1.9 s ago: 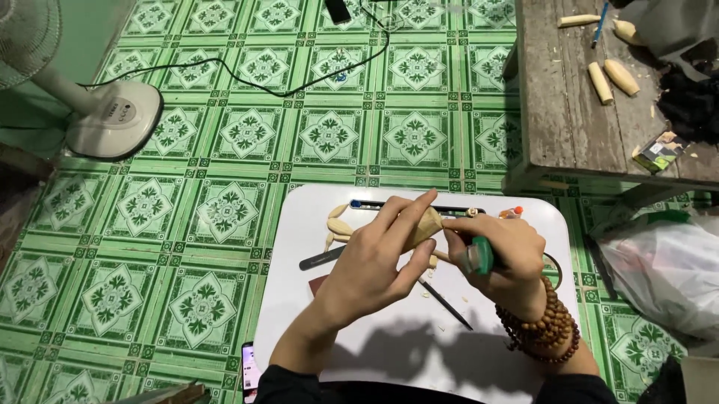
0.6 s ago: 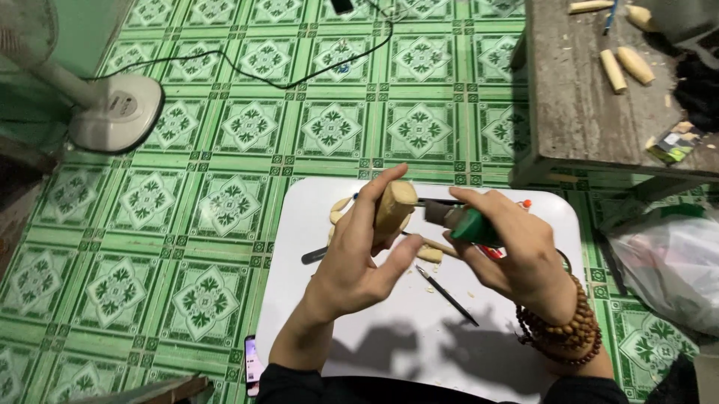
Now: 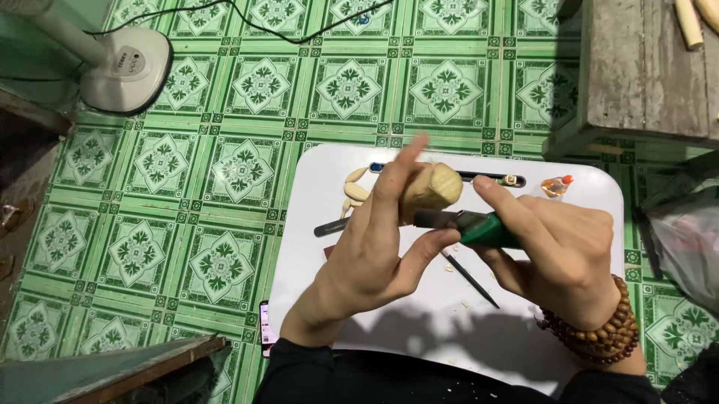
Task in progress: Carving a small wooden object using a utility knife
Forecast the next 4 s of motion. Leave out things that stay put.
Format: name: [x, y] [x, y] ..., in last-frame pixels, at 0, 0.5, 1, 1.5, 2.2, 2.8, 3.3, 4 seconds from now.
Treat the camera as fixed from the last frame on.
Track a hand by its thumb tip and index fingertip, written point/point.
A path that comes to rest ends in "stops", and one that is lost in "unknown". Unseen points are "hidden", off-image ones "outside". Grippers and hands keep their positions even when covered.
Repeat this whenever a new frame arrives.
pale partly carved wooden block: [428, 192] [425, 214] [433, 200] [412, 225] [413, 221] [409, 216] [425, 210] [419, 209]
green-handled utility knife: [481, 229] [509, 221] [491, 232] [476, 245] [473, 248] [486, 240] [475, 244] [480, 240]
left hand: [454, 234]/[416, 148] [462, 227]/[428, 164] [463, 252]/[434, 146] [454, 259]/[424, 192] [458, 272]/[439, 191] [456, 277]/[428, 178] [465, 266]/[421, 174] [457, 257]/[430, 174]
right hand: [478, 241]/[484, 179] [502, 231]/[524, 169] [479, 247]/[483, 176] [482, 254]/[491, 191] [467, 263]/[472, 211] [479, 252]/[486, 201] [468, 262]/[474, 202] [472, 257]/[482, 196]

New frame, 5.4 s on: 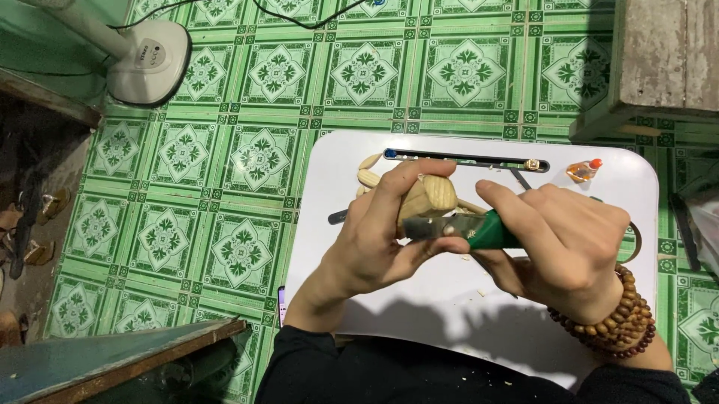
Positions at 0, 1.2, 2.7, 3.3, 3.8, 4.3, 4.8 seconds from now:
pale partly carved wooden block: [425, 201] [413, 206] [414, 201] [415, 196] [428, 183] [420, 196] [417, 201]
green-handled utility knife: [485, 230] [489, 227] [484, 224] [514, 213] [493, 221] [516, 207] [488, 227]
left hand: [458, 251]/[437, 165] [451, 244]/[430, 180] [460, 242]/[435, 177] [452, 222]/[428, 145] [459, 229]/[429, 147] [445, 216]/[441, 167] [469, 249]/[447, 177]
right hand: [472, 245]/[485, 182] [482, 242]/[498, 178] [472, 245]/[491, 177] [493, 234]/[507, 174] [481, 234]/[498, 172] [500, 225]/[516, 164] [473, 245]/[483, 183]

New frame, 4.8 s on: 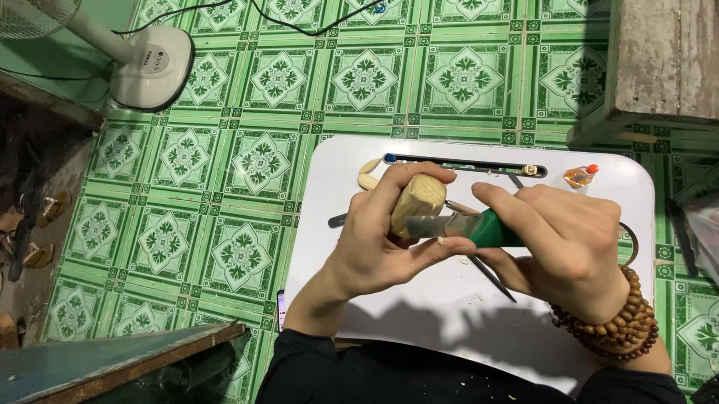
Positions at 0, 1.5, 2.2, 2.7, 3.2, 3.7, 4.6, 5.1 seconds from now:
pale partly carved wooden block: [417, 203] [427, 198] [452, 202] [453, 204] [423, 188] [409, 201] [417, 185] [414, 196]
green-handled utility knife: [486, 229] [490, 228] [528, 232] [514, 234] [512, 218] [510, 218] [474, 225] [487, 224]
left hand: [468, 250]/[447, 180] [456, 241]/[433, 167] [472, 231]/[465, 160] [459, 231]/[463, 159] [448, 216]/[435, 149] [444, 222]/[436, 163] [443, 232]/[409, 143] [441, 227]/[423, 154]
right hand: [472, 246]/[482, 186] [476, 242]/[495, 180] [478, 215]/[483, 202] [486, 220]/[489, 208] [486, 227]/[481, 189] [485, 238]/[494, 184] [470, 246]/[464, 189] [482, 233]/[491, 182]

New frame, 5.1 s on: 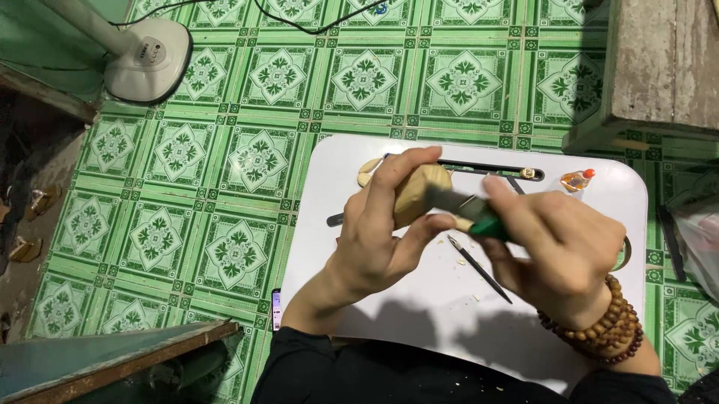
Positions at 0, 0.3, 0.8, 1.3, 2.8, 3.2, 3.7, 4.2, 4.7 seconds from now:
pale partly carved wooden block: [419, 192] [445, 207] [490, 219] [496, 230] [421, 200] [417, 216] [435, 197] [430, 191] [434, 201]
green-handled utility knife: [489, 221] [508, 217] [549, 224] [561, 223] [478, 231] [509, 214] [479, 237] [486, 229] [493, 232]
left hand: [445, 222]/[428, 151] [458, 236]/[466, 163] [466, 371]/[445, 174] [461, 308]/[448, 146] [453, 241]/[441, 151] [459, 237]/[431, 181] [463, 245]/[436, 152] [463, 240]/[435, 146] [467, 244]/[445, 175]
right hand: [484, 231]/[494, 180] [480, 228]/[479, 184] [486, 245]/[490, 197] [512, 254]/[488, 207] [470, 248]/[469, 187] [500, 225]/[515, 165] [465, 256]/[478, 192] [472, 249]/[489, 183] [472, 245]/[501, 184]

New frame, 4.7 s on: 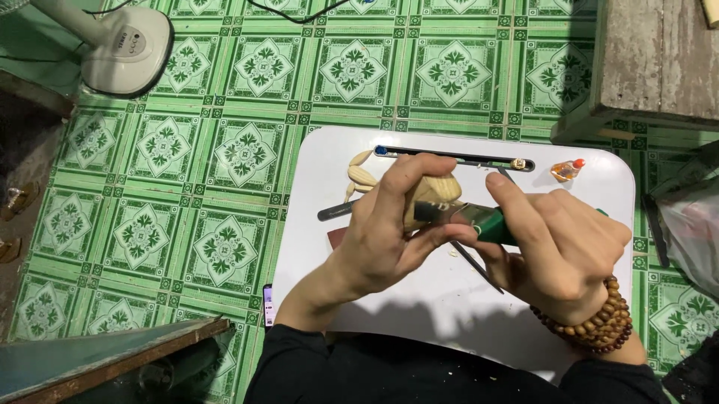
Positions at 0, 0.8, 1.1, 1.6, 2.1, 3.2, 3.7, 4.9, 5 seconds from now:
pale partly carved wooden block: [430, 193] [428, 181] [430, 186] [420, 189] [422, 189] [420, 198] [424, 202] [417, 216] [424, 209]
green-handled utility knife: [490, 223] [481, 225] [486, 224] [478, 227] [478, 225] [482, 224] [486, 228] [507, 207] [531, 199]
left hand: [464, 237]/[441, 166] [460, 234]/[426, 129] [460, 232]/[435, 157] [453, 240]/[431, 150] [457, 238]/[432, 151] [459, 233]/[427, 170] [462, 241]/[436, 174] [457, 223]/[430, 189] [461, 235]/[433, 167]
right hand: [469, 237]/[498, 175] [464, 243]/[477, 178] [463, 240]/[487, 174] [470, 248]/[468, 181] [472, 243]/[475, 182] [468, 245]/[485, 175] [472, 246]/[475, 182] [490, 228]/[505, 156] [519, 221]/[523, 146]

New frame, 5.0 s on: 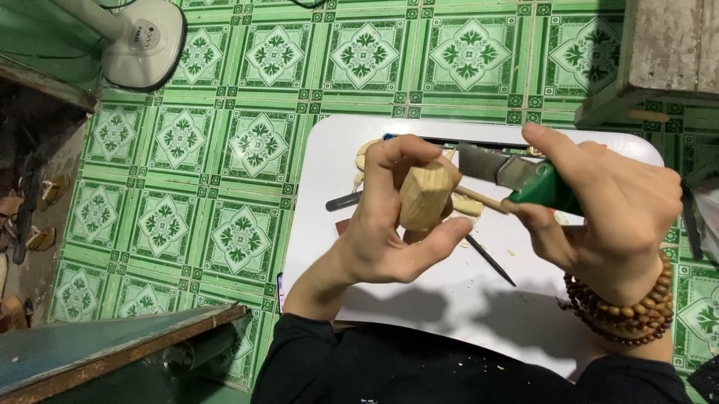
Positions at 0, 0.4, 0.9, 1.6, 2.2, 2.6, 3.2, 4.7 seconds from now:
pale partly carved wooden block: [425, 198] [431, 198] [426, 200] [421, 166] [429, 163] [423, 160] [425, 158] [433, 171]
green-handled utility knife: [540, 186] [551, 180] [538, 192] [506, 192] [484, 203] [477, 198] [484, 199] [486, 208]
left hand: [464, 224]/[434, 154] [439, 203]/[443, 174] [443, 209]/[433, 173] [423, 186]/[433, 122] [459, 210]/[428, 125] [454, 204]/[425, 126] [447, 202]/[430, 114] [460, 217]/[444, 134]
right hand: [526, 209]/[534, 129] [532, 204]/[533, 130] [512, 211]/[524, 144] [481, 210]/[496, 143] [467, 217]/[483, 156] [460, 217]/[488, 151] [467, 216]/[485, 153] [465, 226]/[484, 160]

